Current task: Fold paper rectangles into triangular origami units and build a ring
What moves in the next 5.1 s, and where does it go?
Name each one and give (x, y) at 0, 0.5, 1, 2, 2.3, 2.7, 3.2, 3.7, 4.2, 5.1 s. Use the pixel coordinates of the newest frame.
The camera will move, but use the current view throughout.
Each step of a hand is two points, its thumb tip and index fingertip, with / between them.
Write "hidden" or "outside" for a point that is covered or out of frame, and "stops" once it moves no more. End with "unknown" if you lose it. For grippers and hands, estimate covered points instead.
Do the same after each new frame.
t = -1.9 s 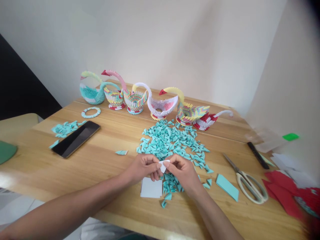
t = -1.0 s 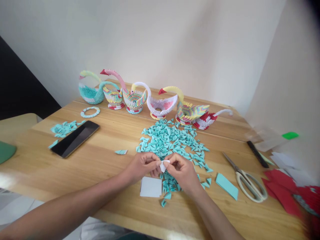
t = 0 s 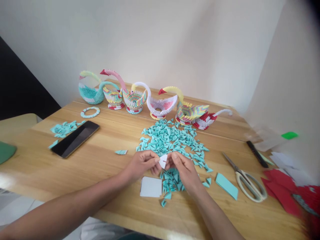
small white folded paper: (163, 161) (160, 156) (163, 159) (158, 164) (158, 165) (157, 164) (158, 165) (158, 163) (158, 163) (164, 164)
left hand: (162, 159)/(159, 163) (162, 161)/(156, 165) (160, 156)/(159, 160) (161, 159)/(157, 162) (162, 161)/(157, 163) (160, 159)/(156, 162) (163, 163)/(158, 169) (161, 163)/(157, 169) (161, 165)/(157, 170) (162, 167)/(161, 170)
right hand: (171, 155)/(165, 162) (164, 159)/(165, 162) (166, 159)/(164, 162) (163, 160)/(162, 164) (161, 162)/(162, 167) (167, 162)/(164, 162) (168, 167)/(161, 167) (164, 163)/(161, 167) (162, 164)/(160, 160) (165, 160)/(166, 169)

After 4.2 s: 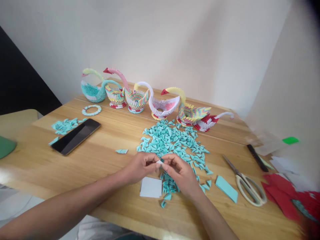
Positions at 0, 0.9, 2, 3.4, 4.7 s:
small white folded paper: (159, 163) (165, 164) (165, 165) (166, 161) (162, 163)
right hand: (163, 164)/(161, 160) (167, 161)/(167, 169) (166, 161)/(169, 172) (169, 159)/(166, 168) (167, 160)/(164, 166)

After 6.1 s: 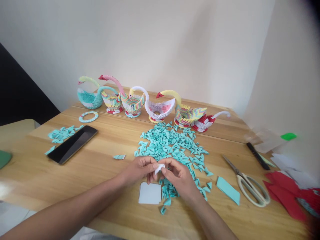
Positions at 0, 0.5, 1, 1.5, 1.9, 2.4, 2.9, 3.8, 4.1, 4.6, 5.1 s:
left hand: (159, 165)/(156, 172) (159, 165)/(157, 172) (159, 165)/(157, 172) (160, 165)/(156, 173) (159, 166)/(156, 173) (159, 165)/(156, 172) (159, 165)/(156, 172) (159, 165)/(156, 171) (162, 169)/(158, 165) (159, 173)/(164, 161) (156, 169)/(162, 159)

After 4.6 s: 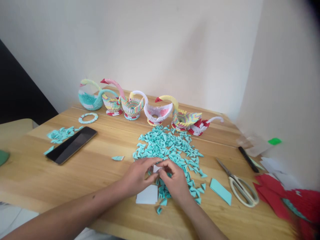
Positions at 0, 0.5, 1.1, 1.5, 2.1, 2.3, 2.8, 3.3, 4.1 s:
left hand: (156, 173)/(161, 162) (153, 169)/(159, 160) (156, 169)/(158, 160) (156, 171)/(159, 162) (153, 168)/(159, 157) (154, 167)/(158, 156) (155, 169)/(161, 159) (156, 163)/(154, 169) (158, 164)/(158, 158)
right hand: (160, 169)/(158, 170) (157, 167)/(155, 168) (157, 169)/(155, 166) (160, 170)/(157, 175) (158, 168)/(157, 169) (158, 167)/(156, 164) (159, 165)/(157, 164) (160, 166)/(159, 165) (165, 165)/(158, 155)

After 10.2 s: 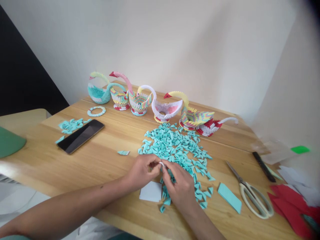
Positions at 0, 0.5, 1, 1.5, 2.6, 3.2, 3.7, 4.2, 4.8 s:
left hand: (160, 165)/(162, 168) (163, 164)/(162, 167) (161, 163)/(158, 167) (162, 163)/(160, 168) (162, 166)/(161, 168) (165, 170)/(161, 168) (164, 169)/(159, 175) (164, 166)/(160, 173) (162, 163)/(160, 168)
right hand: (166, 168)/(161, 160) (166, 167)/(163, 159) (165, 164)/(163, 164) (165, 165)/(163, 166) (164, 166)/(164, 169) (166, 165)/(163, 161) (165, 164)/(164, 169) (166, 165)/(161, 162) (164, 167)/(161, 163)

